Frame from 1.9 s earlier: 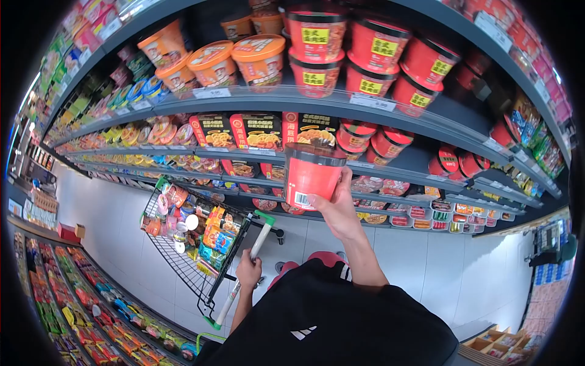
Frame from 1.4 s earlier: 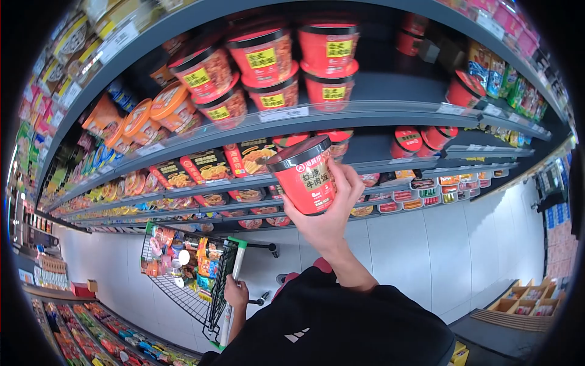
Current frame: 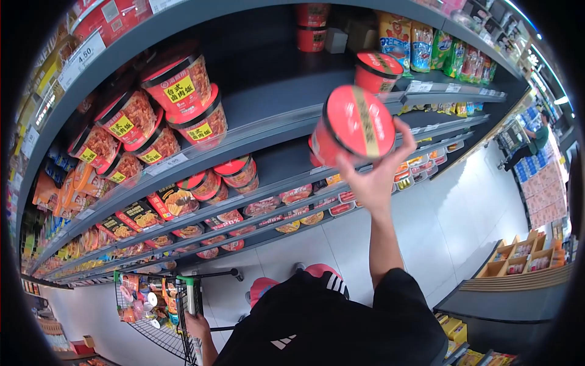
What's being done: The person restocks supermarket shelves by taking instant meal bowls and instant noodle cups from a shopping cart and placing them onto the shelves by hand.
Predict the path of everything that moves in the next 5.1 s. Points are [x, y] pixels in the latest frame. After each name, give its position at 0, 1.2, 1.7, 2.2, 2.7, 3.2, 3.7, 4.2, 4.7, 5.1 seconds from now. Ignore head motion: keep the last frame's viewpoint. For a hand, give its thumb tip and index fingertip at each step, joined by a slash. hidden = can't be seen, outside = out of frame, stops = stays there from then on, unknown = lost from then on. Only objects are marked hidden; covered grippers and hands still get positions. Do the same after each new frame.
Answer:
red instant rice bowl with green label: [352, 128] [294, 87] hidden hidden hidden hidden hidden hidden hidden hidden
left hand: [197, 316]/[188, 313] [198, 316]/[193, 316] [199, 314]/[185, 310] [200, 352]/[204, 342] [174, 354]/[177, 344] [164, 349]/[175, 358] [159, 340]/[153, 334] [146, 337]/[139, 337] [155, 335]/[151, 333] [158, 304]/[164, 306]
right hand: [336, 154]/[394, 117] [328, 78]/[365, 58] [196, 276]/[188, 268] [170, 353]/[169, 358] [150, 362]/outside [148, 339]/[161, 349] [129, 333]/[145, 348] [136, 342]/[142, 344] [127, 331]/[144, 345] [154, 304]/[156, 303]

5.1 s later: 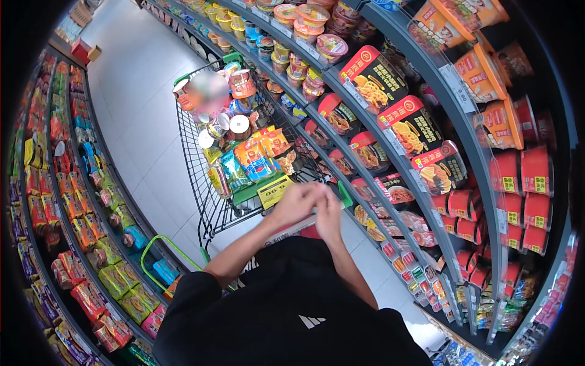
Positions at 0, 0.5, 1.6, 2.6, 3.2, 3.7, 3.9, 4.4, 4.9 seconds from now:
red instant rice bowl with purple label: [287, 162] [286, 161] [293, 184] [310, 175] [393, 201] [422, 236] [430, 255] [442, 282] [473, 277]
red and black instant rice bowl: hidden [256, 120] [241, 120] [219, 137] [308, 167] [403, 211] [421, 229] [428, 254] [433, 262]
left hand: [324, 195]/[317, 199] [295, 157]/[279, 148] [248, 132]/[245, 110] [201, 160]/[241, 133] [303, 193]/[276, 137] [399, 231]/[382, 185] [417, 251]/[404, 201] [423, 268]/[422, 232] [427, 276]/[430, 243]
right hand: [320, 190]/[313, 185] [306, 217]/[306, 208] [281, 201]/[313, 178] [305, 189]/[320, 175] [417, 224]/[379, 190] [434, 260]/[416, 229] [433, 279]/[430, 253] [448, 296]/[448, 278] [473, 281]/[478, 281]

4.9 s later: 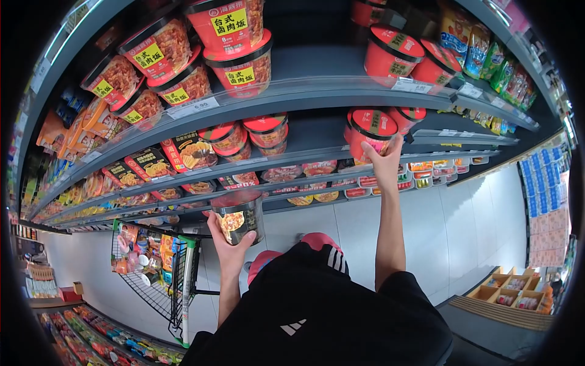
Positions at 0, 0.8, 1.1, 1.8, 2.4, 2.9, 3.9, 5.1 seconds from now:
red instant rice bowl with purple label: [371, 135] [373, 121] stops
red and black instant rice bowl: [237, 216] [246, 217] [250, 213] [292, 185] [304, 174] [326, 131] stops
wire shopping cart with green trim: [154, 267] [154, 267] [154, 267] [154, 267] [154, 267] [154, 267] [156, 264] [135, 270]
left hand: [251, 232]/[216, 208] [259, 229]/[225, 210] [264, 227]/[230, 206] [301, 213]/[263, 179] [306, 201]/[277, 167] [280, 223]/[263, 199] [187, 266]/[173, 259] [159, 278]/[158, 275]
right hand: [363, 143]/[384, 127] [359, 123]/[394, 111] [362, 125]/[395, 114] [290, 211]/[312, 177] [299, 198]/[320, 166] [316, 144]/[344, 126] [323, 156]/[349, 144] [178, 273]/[173, 256]

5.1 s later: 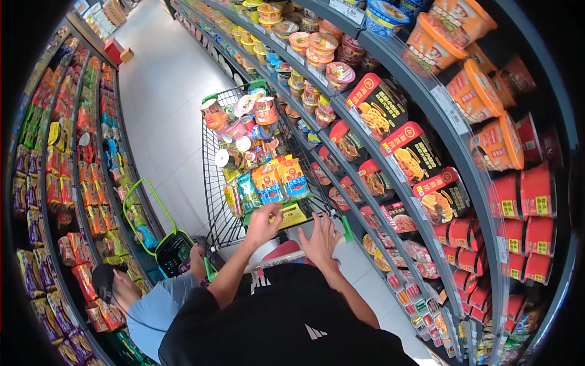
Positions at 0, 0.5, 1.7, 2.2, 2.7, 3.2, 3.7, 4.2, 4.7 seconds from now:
red instant rice bowl with green label: [265, 151] [274, 143] [277, 144] [276, 148] [273, 150] [292, 198] [414, 273] [496, 342] [523, 338]
wire shopping cart with green trim: [259, 169] [261, 151] [267, 157] [273, 152] [272, 151] [281, 186] [349, 252] [310, 222] [288, 200]
left hand: [280, 214]/[280, 208] [285, 155]/[270, 141] [268, 153]/[260, 147] [277, 157]/[265, 143] [271, 152]/[259, 150] [277, 199]/[278, 199] [387, 281]/[398, 263] [354, 258]/[360, 242] [322, 249]/[325, 231]
right hand: [302, 231]/[316, 214] [307, 231]/[315, 214] [309, 232]/[316, 215] [310, 234]/[316, 215] [312, 233]/[316, 214] [310, 233]/[321, 218] [392, 283]/[417, 265] [487, 336]/[495, 341] [520, 334]/[520, 342]

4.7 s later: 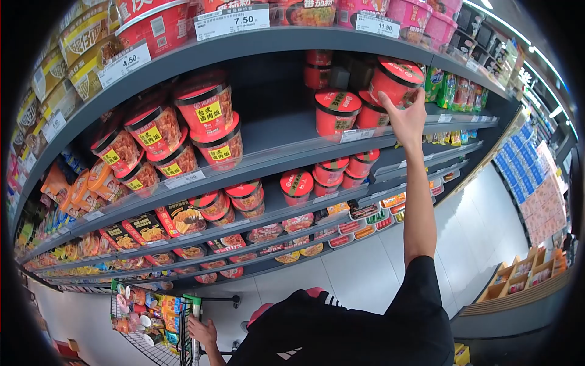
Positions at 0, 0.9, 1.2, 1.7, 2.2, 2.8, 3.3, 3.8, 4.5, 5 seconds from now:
orange instant noodle bowl: [137, 296] [137, 296] [137, 296] [137, 296] [137, 296] [126, 296] [127, 300] [117, 303] [92, 315] [92, 315]
wire shopping cart with green trim: [154, 325] [150, 325] [149, 329] [137, 332] [134, 328] [133, 322] [134, 321] [135, 320] [138, 321] [142, 319]
left hand: [208, 322]/[188, 314] [193, 328]/[189, 331] [190, 348]/[191, 353] [162, 356]/[162, 356] [147, 330]/[144, 330] [131, 299]/[120, 301] [137, 296]/[131, 301] [140, 305]/[145, 309] [141, 306]/[133, 306] [138, 304]/[134, 305]
right hand: [381, 93]/[406, 87] [354, 146]/[373, 131] [196, 283]/[189, 272] [178, 333]/[169, 321] [182, 332]/[177, 322] stops

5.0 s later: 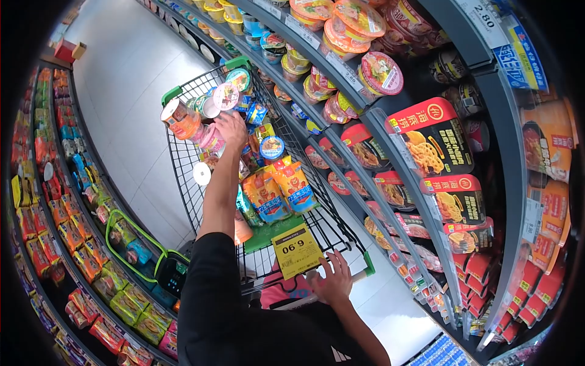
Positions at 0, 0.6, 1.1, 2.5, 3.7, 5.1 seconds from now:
red instant rice bowl with green label: [237, 119] [230, 126] [273, 207] [429, 308] [511, 341] [513, 344]
orange instant noodle bowl: [239, 229] [239, 229] [239, 229] [314, 279] [430, 334] [476, 353]
wire shopping cart with green trim: [251, 180] [252, 180] [252, 195] [265, 209] stops
left hand: [239, 121]/[230, 115] [240, 129]/[220, 114] [243, 211]/[276, 207] [266, 245]/[282, 235] [416, 307]/[419, 294] [449, 319]/[447, 303]
right hand: [318, 275]/[321, 260] [317, 274]/[320, 260] [312, 275]/[324, 258] [413, 308]/[433, 294] [510, 338]/[508, 346] [445, 335]/[463, 320]

